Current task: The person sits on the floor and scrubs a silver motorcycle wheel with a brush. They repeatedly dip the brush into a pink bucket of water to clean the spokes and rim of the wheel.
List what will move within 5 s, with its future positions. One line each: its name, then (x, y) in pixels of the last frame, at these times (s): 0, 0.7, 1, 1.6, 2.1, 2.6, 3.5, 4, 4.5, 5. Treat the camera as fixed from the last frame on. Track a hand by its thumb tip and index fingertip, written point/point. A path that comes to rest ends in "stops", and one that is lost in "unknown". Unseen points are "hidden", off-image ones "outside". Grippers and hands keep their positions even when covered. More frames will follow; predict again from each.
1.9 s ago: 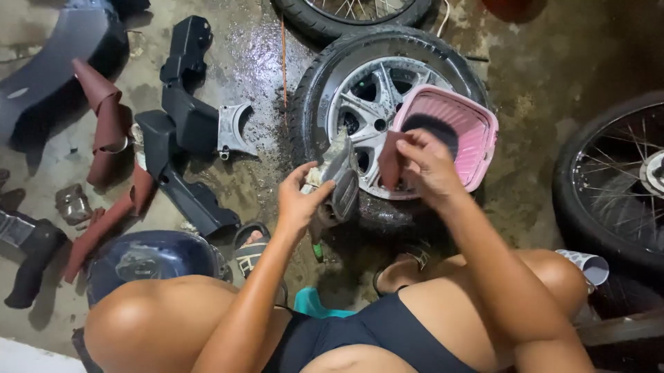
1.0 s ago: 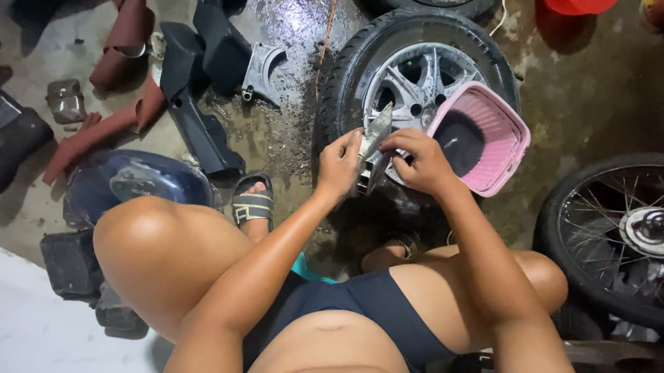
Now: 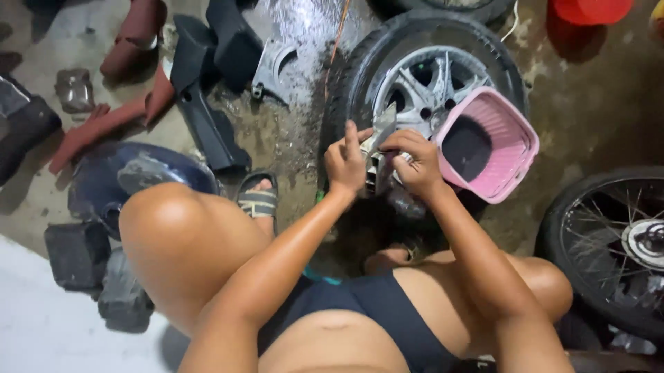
silver metal engine cover: (378, 148) (379, 151) (376, 144) (375, 143) (378, 144) (378, 151) (378, 142) (382, 152) stops
small reddish-brown sandpaper piece: (386, 160) (389, 155) (374, 165) (377, 163) (379, 161) (390, 154) (382, 153) (422, 144) (463, 156) (447, 156)
left hand: (348, 124)/(371, 130) (347, 124)/(371, 133) (347, 124)/(368, 133) (347, 122)/(366, 133) (351, 126)/(370, 135) (353, 128)/(372, 137) (352, 126)/(369, 135) (354, 125)/(372, 135) (362, 137)/(373, 145) (378, 163)/(373, 142)
right hand: (394, 154)/(381, 148) (399, 162)/(385, 150) (382, 177)/(366, 168) (385, 169)/(372, 162) (388, 171)/(380, 171) (394, 161)/(384, 154) (382, 160)/(377, 162) (431, 125)/(421, 137) (476, 127)/(471, 133) (445, 165)/(446, 160)

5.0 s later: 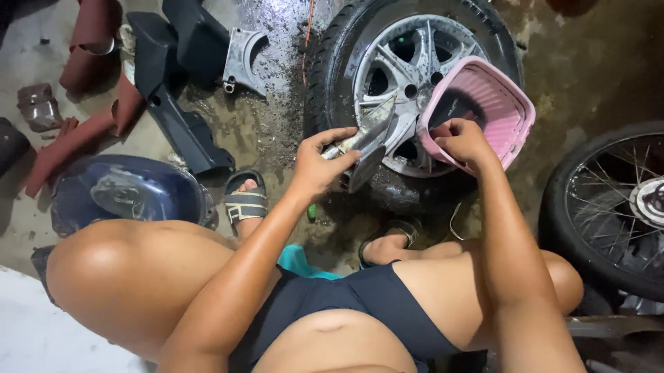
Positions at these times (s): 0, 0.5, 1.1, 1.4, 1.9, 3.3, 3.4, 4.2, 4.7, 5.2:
small reddish-brown sandpaper piece: (439, 133) (442, 133) (453, 115) (409, 137) hidden hidden hidden hidden hidden hidden
left hand: (361, 153)/(354, 129) (360, 157)/(354, 131) (352, 137)/(352, 125) (358, 133)/(355, 126) (360, 135)/(359, 129) (360, 127)/(358, 125) (364, 131)/(361, 127) stops
right hand: (437, 143)/(438, 137) (440, 145)/(441, 142) (452, 123)/(450, 116) (409, 142)/(400, 133) (386, 148)/(378, 139) (379, 166)/(364, 146) (398, 142)/(380, 133) (378, 162)/(366, 153) (373, 167)/(365, 152) (384, 157)/(366, 151)

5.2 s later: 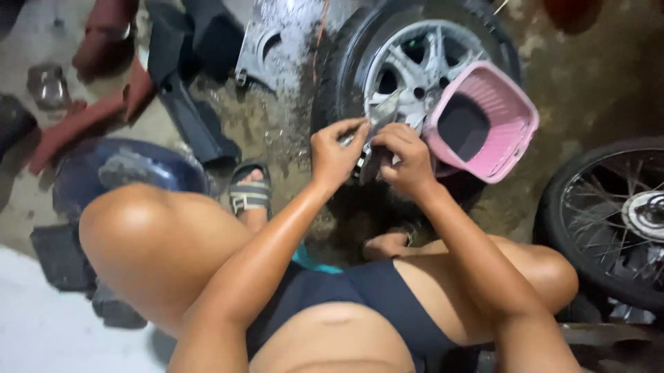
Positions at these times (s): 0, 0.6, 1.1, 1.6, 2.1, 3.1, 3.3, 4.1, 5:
small reddish-brown sandpaper piece: hidden hidden hidden hidden hidden (452, 133) (448, 132) (396, 114) (384, 110)
left hand: (366, 125)/(366, 121) (366, 126)/(366, 121) (365, 122)/(368, 117) (364, 126)/(366, 119) (365, 124)/(370, 119) (352, 127)/(346, 115) (356, 131)/(347, 114) (376, 157)/(357, 118) (379, 150)/(370, 122)
right hand: (386, 152)/(370, 144) (393, 139)/(378, 134) (391, 151)/(373, 143) (392, 145)/(374, 137) (397, 140)/(382, 134) (453, 148)/(454, 131) (446, 148)/(447, 136) (402, 117)/(397, 101) (391, 120)/(380, 111)

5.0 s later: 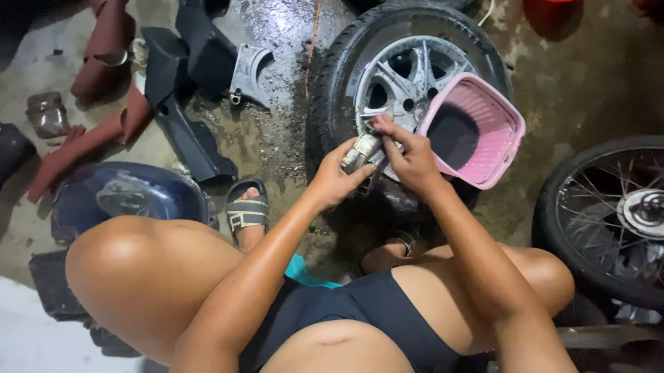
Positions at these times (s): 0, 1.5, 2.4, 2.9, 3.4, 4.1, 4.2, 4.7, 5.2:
silver metal engine cover: (364, 152) (367, 146) (363, 148) (358, 146) (352, 143) (353, 143) (352, 140) (364, 149) (368, 161)
small reddish-brown sandpaper piece: (378, 126) (454, 109) (448, 131) (370, 143) (363, 138) (370, 121) (357, 135) (391, 121) (418, 125)
left hand: (375, 165)/(365, 138) (361, 166)/(352, 134) (373, 177)/(352, 135) (377, 174)/(361, 135) (377, 167)/(359, 126) (377, 167)/(357, 128) (367, 164)/(353, 127) (370, 180)/(352, 134) (358, 192)/(358, 139)
right hand: (384, 136)/(373, 128) (469, 101)/(467, 101) (446, 135)/(444, 126) (371, 166)/(361, 152) (362, 148)/(358, 147) (377, 130)/(369, 123) (357, 149)/(351, 140) (389, 136)/(392, 117) (424, 120)/(418, 113)

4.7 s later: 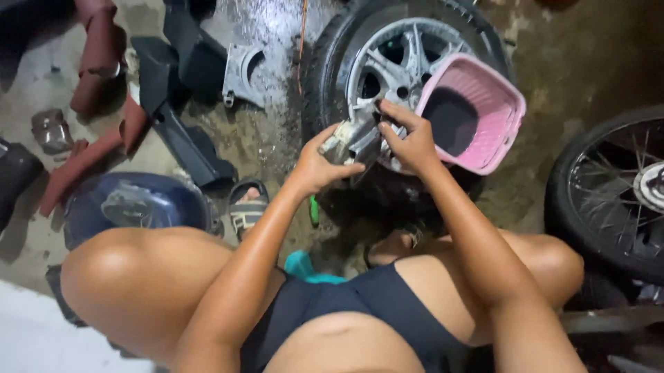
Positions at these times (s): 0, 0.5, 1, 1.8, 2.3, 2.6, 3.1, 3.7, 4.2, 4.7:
silver metal engine cover: (355, 140) (356, 153) (362, 151) (342, 143) (336, 146) (339, 141) (338, 140) (334, 155) (353, 147) (356, 156)
small reddish-brown sandpaper piece: (381, 109) (407, 111) (381, 128) (448, 127) (404, 119) (327, 159) (327, 149) (341, 143) (450, 128) (407, 129)
left hand: (363, 171)/(342, 126) (349, 185)/(345, 131) (354, 178)/(346, 135) (337, 147)/(310, 123) (324, 135)/(311, 130) (320, 135)/(313, 137) (317, 133)/(315, 139) (300, 127)/(320, 142) (346, 155)/(325, 139) (350, 186)/(334, 153)
right hand: (379, 124)/(380, 105) (413, 105)/(406, 98) (392, 140)/(380, 129) (449, 141)/(445, 132) (405, 126)/(395, 110) (332, 188)/(320, 165) (329, 173)/(323, 153) (339, 150)/(337, 145) (446, 121)/(444, 124) (402, 133)/(392, 127)

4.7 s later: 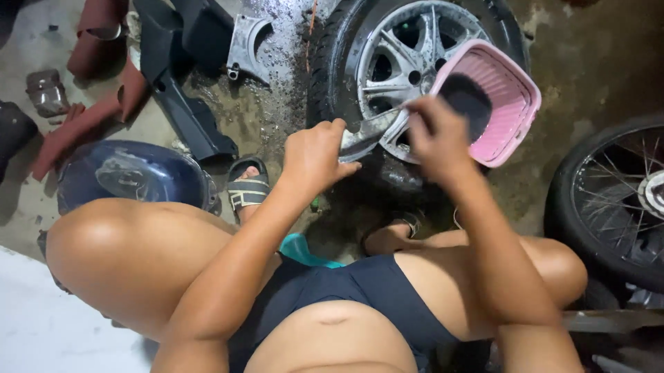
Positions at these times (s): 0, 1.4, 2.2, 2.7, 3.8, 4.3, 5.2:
silver metal engine cover: (362, 138) (364, 144) (371, 144) (375, 143) (368, 141) (366, 129) (366, 135)
small reddish-brown sandpaper piece: (417, 112) hidden hidden hidden (462, 119) (458, 97) (388, 124)
left hand: (354, 169)/(339, 133) (360, 168)/(350, 136) (364, 145)/(359, 152) (368, 165)/(362, 144) (365, 169)/(341, 138) (363, 161)/(353, 116) (364, 161)/(359, 118)
right hand: (412, 116)/(402, 108) (386, 142)/(378, 131) (387, 157)/(385, 157) (397, 139)/(396, 134) (472, 122)/(454, 111) (460, 111)/(450, 97) (401, 132)/(384, 118)

